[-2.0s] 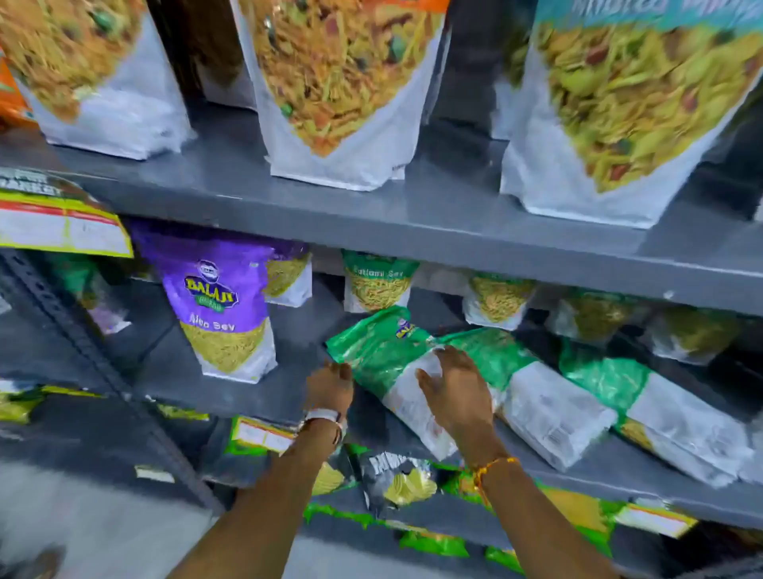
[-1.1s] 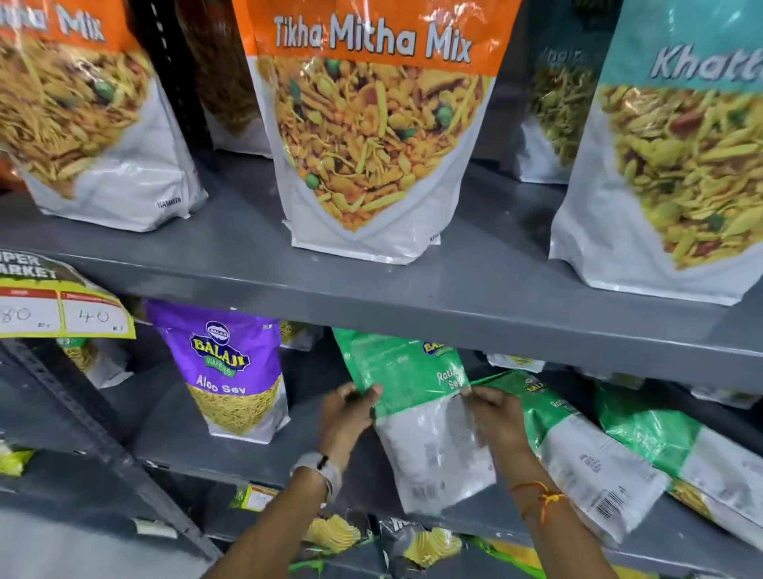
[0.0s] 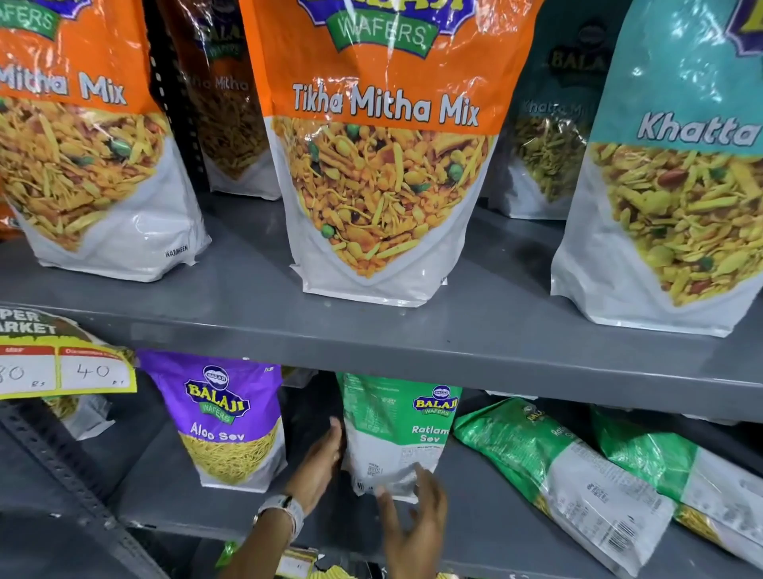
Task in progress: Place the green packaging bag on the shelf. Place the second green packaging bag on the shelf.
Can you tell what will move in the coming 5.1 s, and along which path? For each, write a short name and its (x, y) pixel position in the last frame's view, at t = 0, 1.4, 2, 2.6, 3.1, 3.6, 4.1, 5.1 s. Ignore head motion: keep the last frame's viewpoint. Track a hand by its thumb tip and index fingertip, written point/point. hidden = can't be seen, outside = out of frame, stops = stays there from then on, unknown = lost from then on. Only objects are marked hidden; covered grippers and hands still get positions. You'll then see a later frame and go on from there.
green Balaji Ratlami Sev bag: (566, 480) (566, 480) (566, 480) (566, 480) (559, 479) (561, 484) (540, 452) (538, 448)
left hand: (347, 423)/(368, 425) (341, 414)/(352, 416) (346, 431)/(355, 426) (345, 500)/(348, 504) (534, 455)/(511, 480) (564, 482)/(545, 483) (536, 459)/(505, 433) (501, 433)/(521, 427)
right hand: (373, 498)/(408, 467) (409, 472)/(417, 447) (396, 485)/(416, 444) (459, 471)/(478, 443) (600, 456)/(602, 464) (597, 464)/(594, 475) (598, 464)/(585, 450) (574, 478)/(580, 451)

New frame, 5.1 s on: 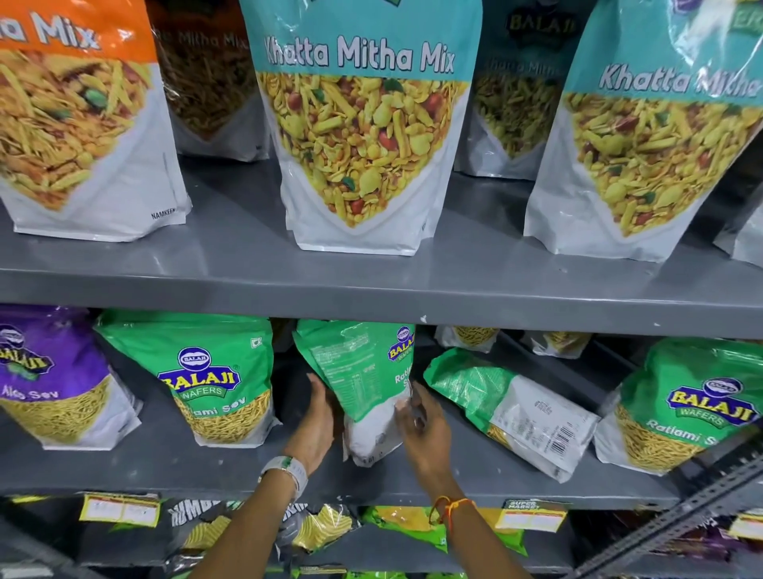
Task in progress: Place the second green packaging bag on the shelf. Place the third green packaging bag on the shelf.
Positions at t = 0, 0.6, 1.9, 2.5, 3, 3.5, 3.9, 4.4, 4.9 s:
green Balaji Ratlami Sev bag: (367, 384) (381, 393) (377, 376) (384, 380) stops
green Balaji Ratlami Sev bag: (515, 409) (515, 409) (515, 409) (506, 405) (504, 413) (512, 384) (507, 386) (510, 387) (507, 396)
left hand: (320, 372)/(353, 368) (356, 362)/(354, 361) (346, 360)/(350, 360) (368, 423)/(375, 431) (520, 395)/(513, 418) (516, 388)/(498, 360) (493, 402)/(476, 363) (466, 361)/(484, 372) (465, 390)/(477, 384)
right hand: (398, 408)/(410, 385) (375, 434)/(394, 393) (384, 425)/(402, 391) (485, 362)/(493, 354) (541, 384)/(538, 390) (543, 386)/(542, 380) (538, 412)/(547, 402) (487, 433)/(536, 397) (500, 431)/(528, 385)

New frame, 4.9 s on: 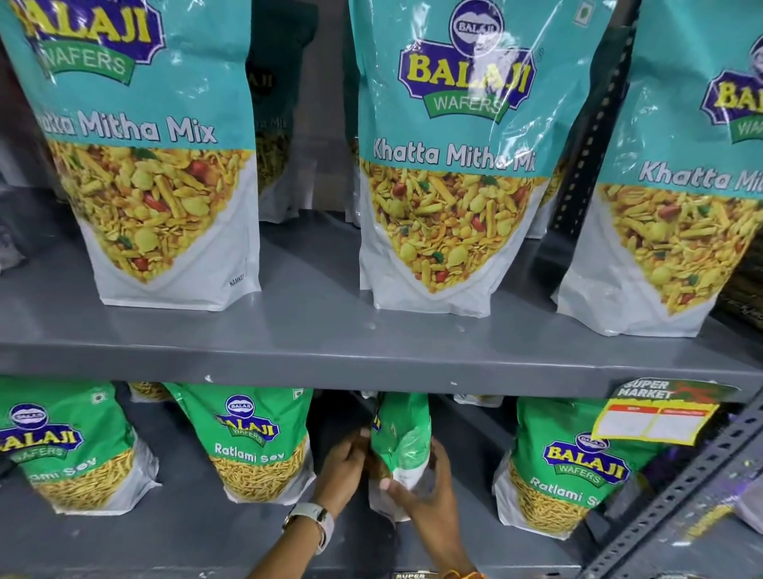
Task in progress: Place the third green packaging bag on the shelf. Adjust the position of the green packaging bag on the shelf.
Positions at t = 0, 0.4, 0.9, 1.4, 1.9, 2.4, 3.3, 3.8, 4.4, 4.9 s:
green Balaji Ratlami Sev bag: (401, 451) (416, 444) (411, 434) (403, 434) (404, 431) (409, 441) (418, 446) stops
left hand: (361, 445)/(374, 438) (370, 426)/(374, 430) (376, 440)/(368, 454) (380, 451)/(363, 418) (391, 479)/(378, 448) (390, 500)/(377, 465) (237, 499)/(204, 479) (239, 486)/(230, 460) (232, 496)/(218, 469) (36, 476)/(40, 486)
right hand: (379, 492)/(418, 440) (421, 472)/(424, 452) (437, 449)/(441, 445) (443, 460)/(441, 446) (414, 481)/(423, 452) (419, 501)/(430, 470) (287, 523)/(322, 475) (257, 485)/(282, 457) (256, 494)/(281, 467) (113, 538)/(146, 527)

